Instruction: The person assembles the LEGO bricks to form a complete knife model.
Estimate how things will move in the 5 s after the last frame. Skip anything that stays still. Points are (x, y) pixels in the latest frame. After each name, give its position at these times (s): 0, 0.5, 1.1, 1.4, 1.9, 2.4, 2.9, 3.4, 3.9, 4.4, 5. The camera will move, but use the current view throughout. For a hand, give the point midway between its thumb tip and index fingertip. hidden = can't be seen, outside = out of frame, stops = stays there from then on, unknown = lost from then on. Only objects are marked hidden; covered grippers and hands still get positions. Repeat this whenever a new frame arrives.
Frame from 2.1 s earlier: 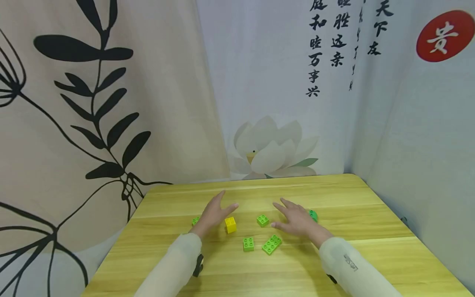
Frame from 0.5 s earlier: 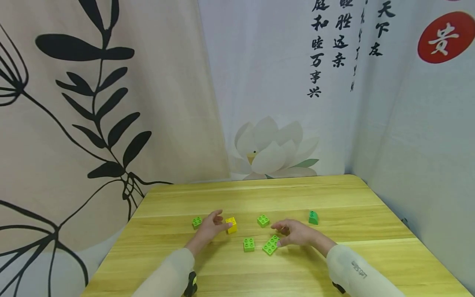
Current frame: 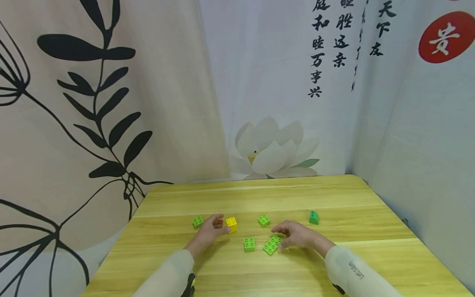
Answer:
yellow LEGO brick: (232, 225) (232, 225) (232, 225) (232, 224) (237, 226) (244, 227) (250, 227) (254, 228) stops
long lime green LEGO brick: (272, 244) (272, 244) (273, 244) (272, 244) (271, 244) (271, 244) (270, 238) (267, 222) (260, 219) (254, 221) (254, 222)
left hand: (223, 221) (225, 223) (226, 223) (225, 223) (231, 225) (238, 227) (244, 227) stops
right hand: (270, 239) (270, 240) (269, 241) (269, 241) (270, 243) (270, 242) (269, 236) (266, 223) (259, 219) (254, 221) (252, 224)

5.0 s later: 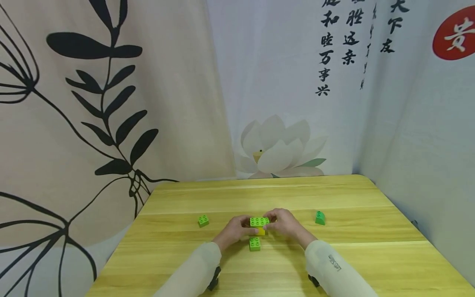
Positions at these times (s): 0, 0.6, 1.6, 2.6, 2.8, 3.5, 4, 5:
right hand: (258, 224) (259, 223) (259, 222) (259, 221) (259, 221) (264, 219) (274, 212) (271, 216)

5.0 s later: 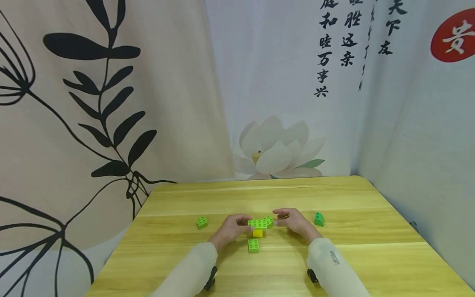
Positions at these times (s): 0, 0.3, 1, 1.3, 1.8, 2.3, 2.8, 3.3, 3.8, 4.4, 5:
small lime green square LEGO brick: (269, 221) (269, 221) (270, 220) (272, 220) (277, 216) (274, 213) (268, 214) (262, 217) (259, 220) stops
right hand: (269, 217) (267, 218) (266, 220) (270, 220) (274, 217) (271, 213) (264, 215) (258, 218) (255, 220) stops

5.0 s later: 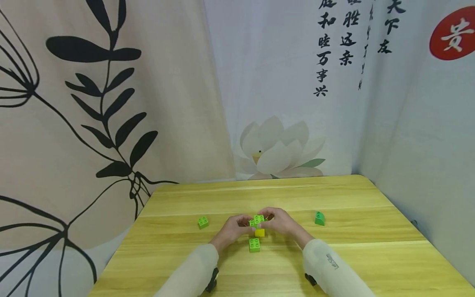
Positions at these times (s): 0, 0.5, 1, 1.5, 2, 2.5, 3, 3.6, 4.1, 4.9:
left hand: (251, 224) (251, 224) (250, 224) (250, 223) (251, 223) (250, 223) (251, 223) (243, 221) (241, 234) (249, 242)

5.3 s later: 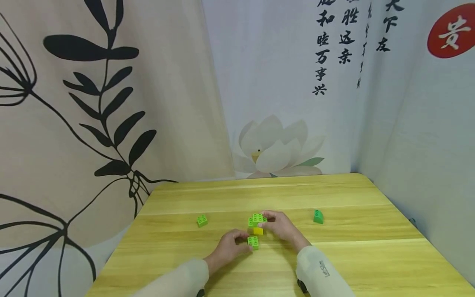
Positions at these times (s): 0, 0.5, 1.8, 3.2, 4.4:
small lime green square LEGO brick: (253, 243) (252, 243) (248, 215) (257, 213) (258, 214)
left hand: (248, 242) (246, 242) (242, 215) (252, 213) (254, 214)

